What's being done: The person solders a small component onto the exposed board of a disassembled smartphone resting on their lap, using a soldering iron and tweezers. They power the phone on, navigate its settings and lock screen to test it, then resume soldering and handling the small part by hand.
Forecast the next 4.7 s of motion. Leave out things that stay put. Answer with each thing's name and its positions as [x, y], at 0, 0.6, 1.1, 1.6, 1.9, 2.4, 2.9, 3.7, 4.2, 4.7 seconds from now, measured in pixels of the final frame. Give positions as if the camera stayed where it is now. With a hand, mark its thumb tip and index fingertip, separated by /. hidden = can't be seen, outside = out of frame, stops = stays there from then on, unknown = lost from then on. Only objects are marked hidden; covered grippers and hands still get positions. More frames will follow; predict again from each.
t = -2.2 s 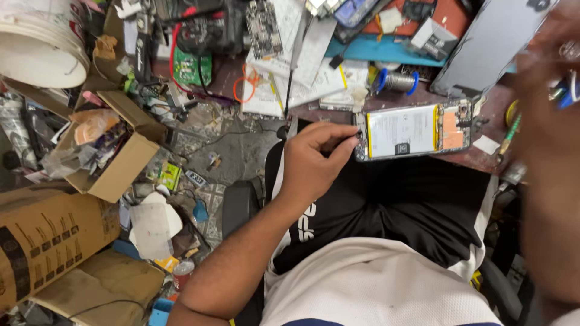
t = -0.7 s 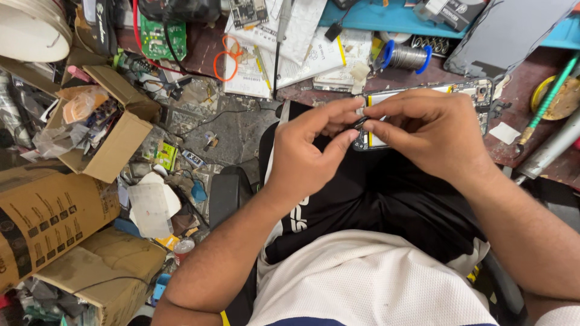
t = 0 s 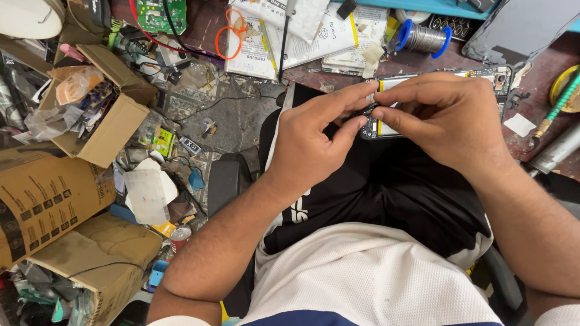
smartphone with back cover removed: [435, 100] [435, 100] [435, 100] [435, 100] [435, 100] [435, 100] [435, 100] [440, 105] [455, 107] [448, 108]
small black phone speaker component: [366, 110] [366, 111] [366, 111] [365, 113] [370, 116] [381, 126] [384, 131] [389, 124] [389, 115] hidden
left hand: [363, 118]/[371, 81] [365, 118]/[375, 82] [370, 116]/[368, 93] [364, 116]/[365, 107] [371, 124]/[371, 116] [376, 135]/[379, 125] [383, 141]/[383, 129] [381, 130]/[383, 124] [374, 121]/[387, 111] [376, 151]/[379, 142]
right hand: [381, 111]/[383, 93] [384, 111]/[387, 98] [381, 113]/[387, 103] [425, 113]/[429, 91] [432, 158]/[440, 146] [398, 166]/[403, 160] [381, 171]/[386, 164] [385, 173]/[386, 160] [389, 170]/[389, 154] [444, 165]/[434, 128]

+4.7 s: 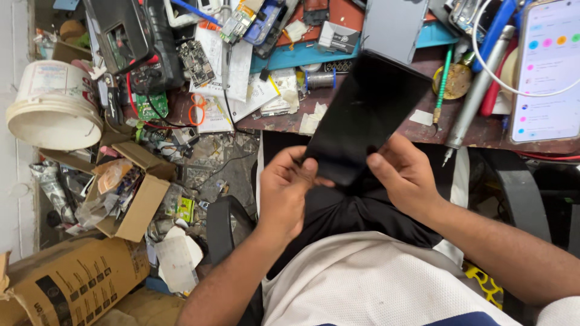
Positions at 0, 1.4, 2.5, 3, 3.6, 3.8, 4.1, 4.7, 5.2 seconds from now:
smartphone with back cover removed: [364, 116] [359, 125] [381, 124] [381, 132] stops
left hand: [315, 159]/[318, 153] [334, 170]/[342, 167] [342, 174]/[360, 172] [346, 179]/[360, 178] [348, 181]/[361, 178] [348, 182]/[361, 179] [351, 185]/[362, 182] [348, 181]/[360, 180] [347, 180]/[361, 179]
right hand: [375, 158]/[362, 133] [373, 164]/[367, 118] [385, 163]/[379, 120] [377, 176]/[382, 122] [393, 160]/[383, 122] [389, 167]/[381, 122] [374, 163]/[380, 130] [384, 171]/[389, 122] [394, 175]/[385, 122]

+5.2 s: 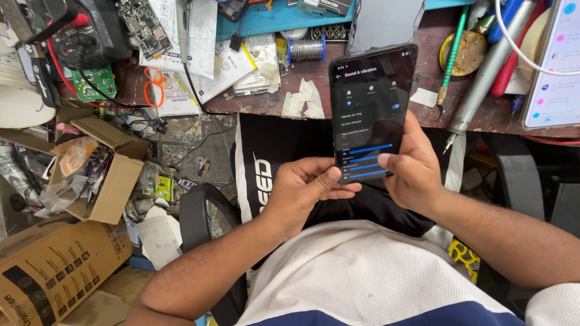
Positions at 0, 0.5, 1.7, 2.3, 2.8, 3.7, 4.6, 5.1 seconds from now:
right hand: [386, 163]/[378, 102] [367, 166]/[372, 108] [400, 172]/[374, 104] [403, 173]/[373, 105] [401, 174]/[373, 106] [401, 173]/[374, 105] [401, 172]/[372, 105] [375, 162]/[377, 107]

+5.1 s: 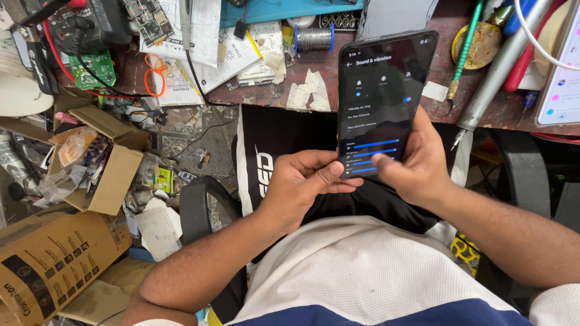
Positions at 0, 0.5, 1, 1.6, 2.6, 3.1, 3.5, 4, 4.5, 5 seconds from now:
smartphone with back cover removed: [382, 105] [384, 104] [447, 137] [454, 222] [445, 286] [458, 300] [457, 301] [469, 311] [452, 299] [452, 242]
small black phone speaker component: hidden hidden hidden [380, 218] [390, 280] [393, 285] [392, 284] [392, 283] [390, 281] [373, 201]
left hand: [337, 164]/[350, 158] [335, 163]/[348, 155] [357, 196]/[356, 172] [381, 243]/[371, 213] [395, 285]/[354, 278] [393, 292]/[357, 283] [391, 287]/[360, 280] [390, 281]/[380, 273] [394, 286]/[356, 278] [362, 219]/[371, 197]
right hand: [380, 158]/[384, 101] [412, 173]/[386, 105] [408, 226]/[420, 123] [413, 273]/[455, 163] [494, 240]/[494, 237] [505, 276]/[502, 269] [483, 280]/[477, 273] [512, 276]/[512, 274] [483, 269]/[503, 275] [377, 266]/[412, 167]

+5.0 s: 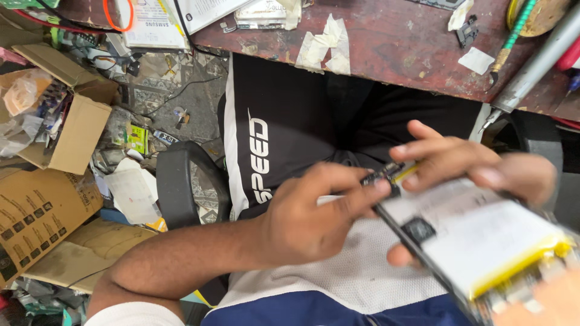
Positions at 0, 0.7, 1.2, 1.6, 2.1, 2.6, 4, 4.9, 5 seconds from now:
smartphone with back cover removed: [485, 246] [428, 81] [415, 86] [422, 111] [401, 110] [443, 87] [454, 116] [445, 117] [445, 117]
small black phone speaker component: [388, 187] hidden hidden hidden hidden hidden [365, 183] [379, 179] [385, 186]
left hand: [370, 206]/[388, 184] [348, 161]/[360, 147] [346, 159]/[360, 153] [349, 168]/[361, 156] [348, 165]/[361, 155] [350, 162]/[351, 137] [366, 199]/[385, 195] [376, 201]/[396, 196] [373, 210]/[399, 202]
right hand: [388, 262]/[460, 158] [430, 179]/[421, 107] [487, 110]/[399, 108] [482, 104]/[384, 109] [530, 141]/[395, 109] [417, 210]/[488, 70] [528, 112]/[425, 60] [491, 110]/[406, 80] [488, 113]/[405, 82]

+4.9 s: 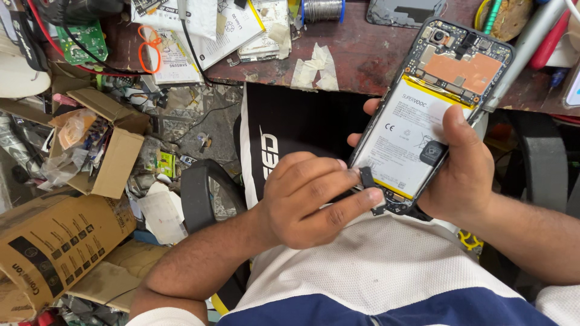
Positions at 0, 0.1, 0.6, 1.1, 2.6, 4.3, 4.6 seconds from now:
smartphone with back cover removed: [428, 120] [428, 119] [427, 111] [400, 95] [389, 81] [395, 65] [395, 65]
small black phone speaker component: [367, 178] [372, 184] [379, 207] [345, 146] [309, 88] [330, 65] [336, 62]
left hand: [367, 199]/[380, 192] [365, 207]/[383, 196] [370, 218]/[386, 214] [338, 155]/[350, 131] [297, 114]/[302, 95] [325, 76]/[335, 58] [331, 79]/[341, 56]
right hand: [462, 110]/[392, 90] [460, 112]/[391, 92] [433, 118]/[395, 87] [414, 114]/[405, 88] [394, 106]/[374, 109] outside outside

